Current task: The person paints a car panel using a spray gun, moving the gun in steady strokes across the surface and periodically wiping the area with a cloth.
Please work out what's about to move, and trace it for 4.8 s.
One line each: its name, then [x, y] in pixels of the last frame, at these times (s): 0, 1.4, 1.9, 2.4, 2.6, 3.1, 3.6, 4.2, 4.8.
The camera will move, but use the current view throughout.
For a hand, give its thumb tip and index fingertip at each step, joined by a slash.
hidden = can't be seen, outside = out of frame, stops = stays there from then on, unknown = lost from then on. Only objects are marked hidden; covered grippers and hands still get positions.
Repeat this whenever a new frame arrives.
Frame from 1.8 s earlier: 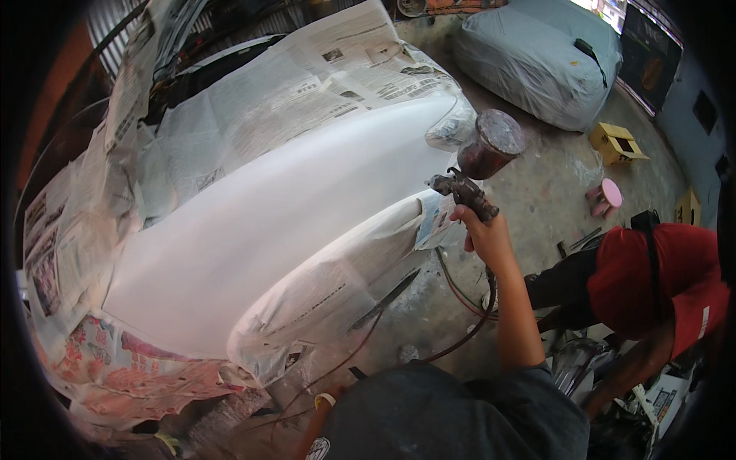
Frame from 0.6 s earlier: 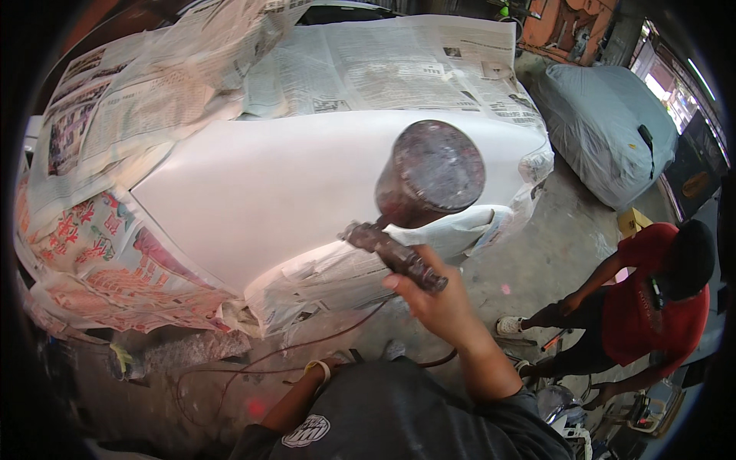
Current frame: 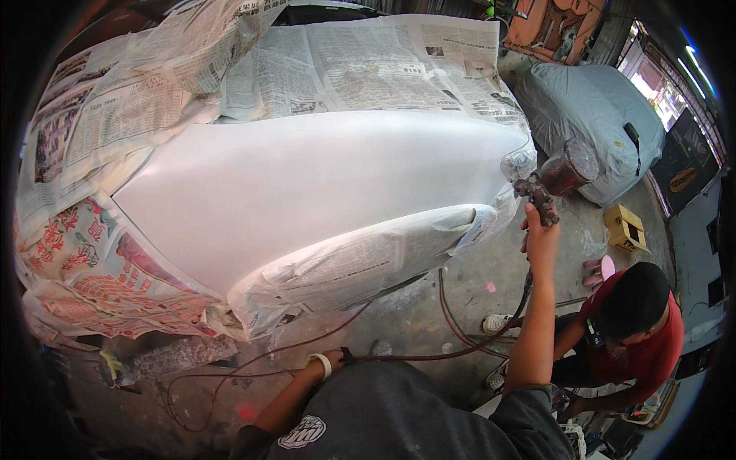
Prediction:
metal spray gun with paint cup: [552, 184] [519, 147] [553, 129] [405, 92] [295, 87] [196, 145] [454, 115] [552, 125] [551, 132]
red air hose: [460, 353] [470, 351] [485, 339] [420, 373] [368, 383] [308, 399] [423, 381] [485, 349] [492, 330]
left hand: [343, 363]/[345, 358] [456, 246]/[491, 244] [485, 228]/[504, 230] [379, 194]/[425, 205] [298, 207]/[347, 205] [265, 241]/[324, 216] [390, 220]/[454, 221] [410, 358]/[417, 344] [388, 358]/[392, 355]
right hand: [528, 205]/[529, 208] [504, 182]/[498, 190] [533, 143]/[526, 159] [387, 112]/[401, 143] [268, 117]/[298, 144] [186, 181]/[229, 207] [439, 141]/[447, 169] [541, 134]/[528, 148] [545, 148]/[542, 161]

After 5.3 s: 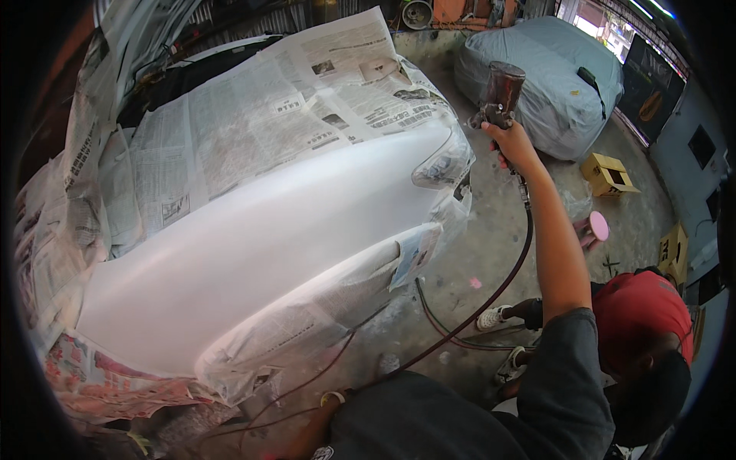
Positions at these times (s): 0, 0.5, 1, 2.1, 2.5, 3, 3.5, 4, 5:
metal spray gun with paint cup: [499, 108] [475, 152] [500, 166] [450, 217] [497, 206] [485, 193] [479, 222] [464, 238] [360, 289]
red air hose: [477, 315] [472, 357] hidden hidden hidden hidden hidden hidden hidden
right hand: [485, 124]/[489, 131] [477, 183]/[473, 190] [479, 194]/[484, 202] [428, 264]/[433, 261] [478, 225]/[472, 227] [475, 212]/[468, 218] [468, 248]/[462, 246] [442, 272]/[448, 272] [333, 351]/[350, 332]

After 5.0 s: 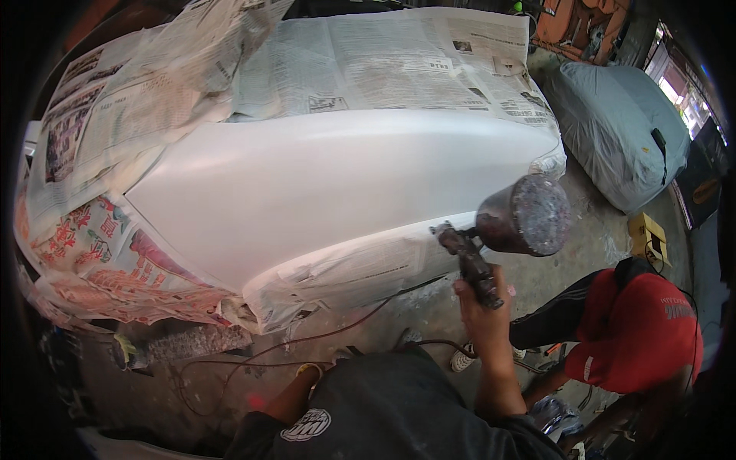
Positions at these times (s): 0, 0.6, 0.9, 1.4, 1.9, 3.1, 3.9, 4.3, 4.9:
metal spray gun with paint cup: [497, 232] [471, 236] [473, 260] [447, 274] [479, 273] [269, 347] [173, 414] [158, 419] [134, 418]
red air hose: hidden hidden hidden hidden [427, 352] [264, 382] [282, 355] [230, 375] [178, 376]
right hand: [454, 284]/[471, 271] [413, 294]/[432, 281] [417, 309]/[438, 299] [400, 319]/[416, 310] [432, 307]/[441, 301] [292, 388]/[276, 377] [195, 434]/[187, 420] [175, 442]/[170, 428] [146, 432]/[143, 422]

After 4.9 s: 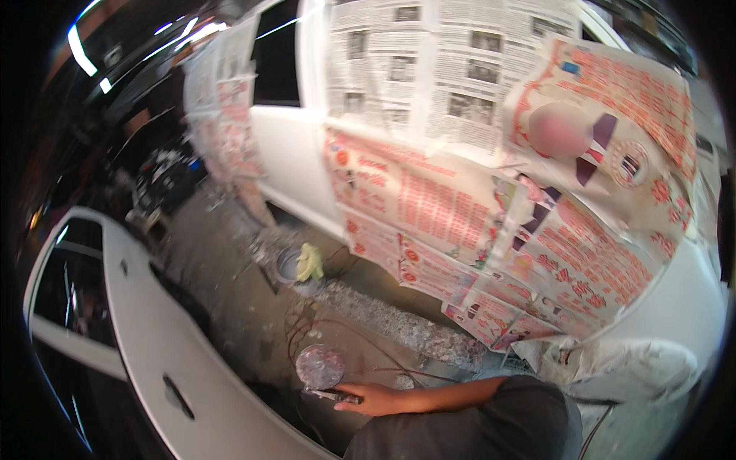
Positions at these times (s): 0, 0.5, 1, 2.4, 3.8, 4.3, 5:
metal spray gun with paint cup: [323, 376] [330, 304] [332, 272] [326, 307] [292, 308] [265, 286] [238, 245]
red air hose: [385, 354] [502, 392] [456, 385] [485, 388] [257, 295] [230, 312] [210, 292]
left hand: [344, 402]/[342, 399] [340, 343]/[340, 341] [317, 298]/[320, 284] [329, 323]/[331, 314] [297, 330]/[292, 308] [276, 312]/[269, 296] [228, 257]/[222, 248]
right hand: [339, 408]/[330, 387] [337, 340]/[339, 322] [323, 307]/[332, 282] [318, 303]/[330, 284] [276, 310]/[273, 289] [253, 288]/[251, 273] [226, 287]/[230, 264]

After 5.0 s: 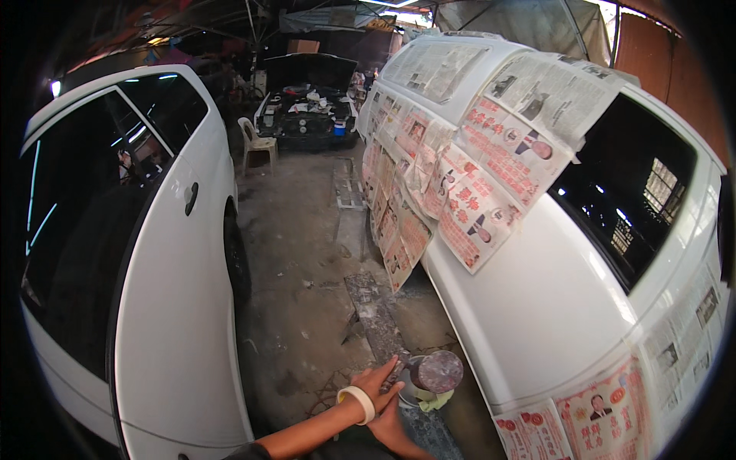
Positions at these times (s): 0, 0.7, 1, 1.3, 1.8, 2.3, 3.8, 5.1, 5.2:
metal spray gun with paint cup: [423, 374] [398, 237] [363, 161] [328, 134] [321, 136] [332, 117] [370, 71] [380, 54] [383, 52]
red air hose: [328, 391] [344, 297] [327, 293] [309, 270] [278, 231] [298, 127] [347, 164] [337, 94] [339, 94]
left hand: [402, 386]/[394, 356] [343, 326]/[342, 327] [312, 296]/[310, 299] [284, 268]/[286, 269] [263, 217]/[264, 216] [302, 115]/[300, 112] [333, 151]/[332, 154] [340, 100]/[341, 102] [339, 100]/[340, 103]
right hand: [360, 406]/[387, 379] [371, 245]/[377, 238] [348, 171]/[346, 170] [314, 145]/[314, 143] [310, 140]/[309, 143] [319, 119]/[318, 120] [362, 73]/[368, 78] [376, 57]/[377, 61] [379, 56]/[380, 59]

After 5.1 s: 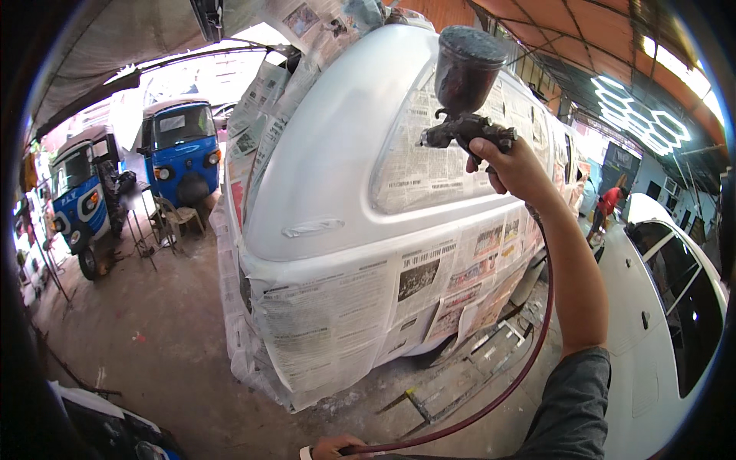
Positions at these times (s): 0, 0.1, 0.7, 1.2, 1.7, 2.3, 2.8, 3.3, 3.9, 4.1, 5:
metal spray gun with paint cup: [463, 106] [466, 95] [472, 70] [461, 45] [415, 63] [443, 11] [364, 45] [398, 5] [294, 141] [294, 134] [310, 237]
red air hose: [512, 389] [515, 377] [519, 353] [519, 364] [520, 394] [511, 374] [505, 425] [490, 407] outside outside outside
left hand: [373, 455]/[370, 451] [389, 453]/[385, 447] [387, 440]/[383, 435] [373, 448]/[373, 441] [365, 452]/[366, 445] [362, 451]/[361, 447] outside/[350, 455] [328, 459]/[329, 457] outside outside outside
right hand: [470, 137]/[472, 153] [471, 125]/[477, 143] [472, 99]/[479, 120] [461, 67]/[483, 101] [431, 99]/[458, 126] [435, 47]/[463, 72] [381, 71]/[413, 97] [391, 31]/[424, 43] [295, 205]/[344, 211] [296, 194]/[344, 205] [300, 330]/[313, 293]

